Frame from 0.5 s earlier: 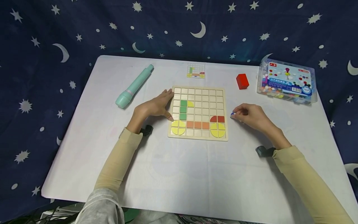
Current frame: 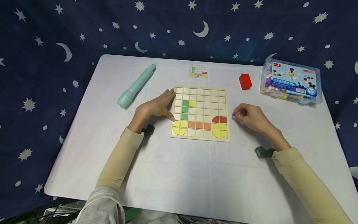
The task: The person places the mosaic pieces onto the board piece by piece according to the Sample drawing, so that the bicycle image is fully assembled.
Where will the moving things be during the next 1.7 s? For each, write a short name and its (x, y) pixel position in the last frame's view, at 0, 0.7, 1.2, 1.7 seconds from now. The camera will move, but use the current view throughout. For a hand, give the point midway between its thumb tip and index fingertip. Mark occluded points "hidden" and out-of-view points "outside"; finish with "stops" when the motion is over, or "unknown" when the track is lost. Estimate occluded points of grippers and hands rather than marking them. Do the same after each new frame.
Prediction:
small blue mosaic piece: (234, 114) (221, 120) (207, 128) (199, 132)
right hand: (236, 116) (222, 122) (208, 130) (200, 133)

